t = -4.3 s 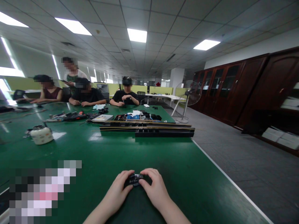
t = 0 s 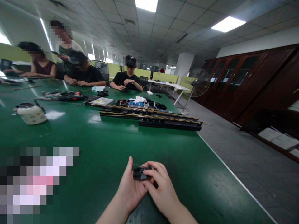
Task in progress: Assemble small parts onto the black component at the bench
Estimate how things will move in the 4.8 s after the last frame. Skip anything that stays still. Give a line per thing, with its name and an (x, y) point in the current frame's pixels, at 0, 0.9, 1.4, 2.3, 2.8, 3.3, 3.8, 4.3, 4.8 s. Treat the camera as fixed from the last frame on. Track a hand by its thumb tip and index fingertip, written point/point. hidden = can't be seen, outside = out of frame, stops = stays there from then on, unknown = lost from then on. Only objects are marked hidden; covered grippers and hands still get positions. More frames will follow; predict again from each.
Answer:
small gray metal part: (144, 175) (148, 171) (156, 166) (160, 164) (163, 163) (153, 170) (144, 175) stops
right hand: (148, 181)/(142, 174) (151, 176)/(147, 170) (158, 170)/(158, 160) (162, 169)/(161, 160) (165, 167)/(164, 158) (155, 175)/(152, 167) (146, 180)/(143, 174) (147, 180)/(143, 173) (149, 180)/(145, 170)

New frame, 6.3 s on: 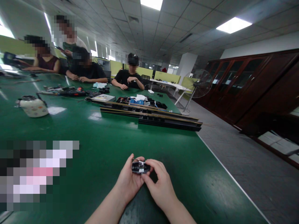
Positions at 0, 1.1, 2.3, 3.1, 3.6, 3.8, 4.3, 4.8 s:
small gray metal part: (142, 169) (140, 169) (147, 167) (160, 159) (163, 158) (156, 161) (144, 169) (145, 169)
right hand: (146, 175)/(144, 164) (146, 175)/(143, 164) (149, 171)/(146, 166) (161, 162)/(160, 155) (163, 162)/(162, 154) (157, 165)/(156, 158) (144, 174)/(142, 167) (145, 174)/(143, 167)

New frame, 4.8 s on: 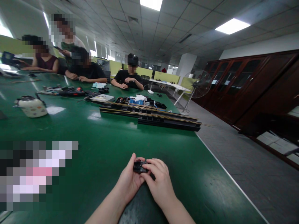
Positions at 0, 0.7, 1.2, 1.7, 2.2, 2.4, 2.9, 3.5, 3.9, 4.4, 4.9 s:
right hand: (145, 174)/(142, 167) (147, 173)/(145, 160) (148, 172)/(146, 161) (148, 174)/(145, 161) (146, 174)/(144, 163) (146, 175)/(144, 164) (147, 175)/(145, 165) (146, 174)/(144, 166) stops

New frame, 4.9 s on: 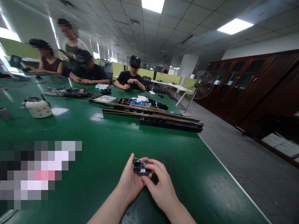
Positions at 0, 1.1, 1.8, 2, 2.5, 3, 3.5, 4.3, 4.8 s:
small gray metal part: (143, 170) (151, 166) (165, 158) (169, 157) (161, 161) (146, 170) (146, 170) (145, 169) (143, 168)
right hand: (147, 177)/(144, 167) (152, 169)/(149, 164) (165, 161)/(164, 154) (170, 160)/(170, 152) (162, 164)/(160, 157) (147, 175)/(144, 169) (148, 175)/(145, 168) (148, 175)/(145, 162) (149, 174)/(147, 162)

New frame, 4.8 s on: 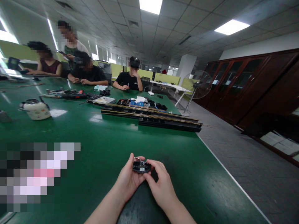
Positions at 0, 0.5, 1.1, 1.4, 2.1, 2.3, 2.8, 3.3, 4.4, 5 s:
black mechanical component: (141, 166) (142, 171) (138, 171) (138, 170) (137, 171) (137, 171) (139, 171) (139, 171) (137, 172) (136, 172)
small gray metal part: (142, 168) (141, 171) (140, 172) (140, 171) (141, 173) (141, 172) (154, 163) (164, 156) (143, 172) (140, 174)
left hand: (136, 154)/(142, 159) (138, 164)/(139, 157) (133, 175)/(137, 163) (134, 176)/(137, 162) (132, 177)/(137, 165) stops
right hand: (148, 174)/(146, 162) (146, 176)/(144, 165) (145, 177)/(141, 167) (142, 179)/(140, 169) (141, 178)/(139, 172) (142, 177)/(140, 171) (155, 165)/(152, 160) (165, 158)/(163, 153) (145, 177)/(142, 171) (141, 178)/(138, 174)

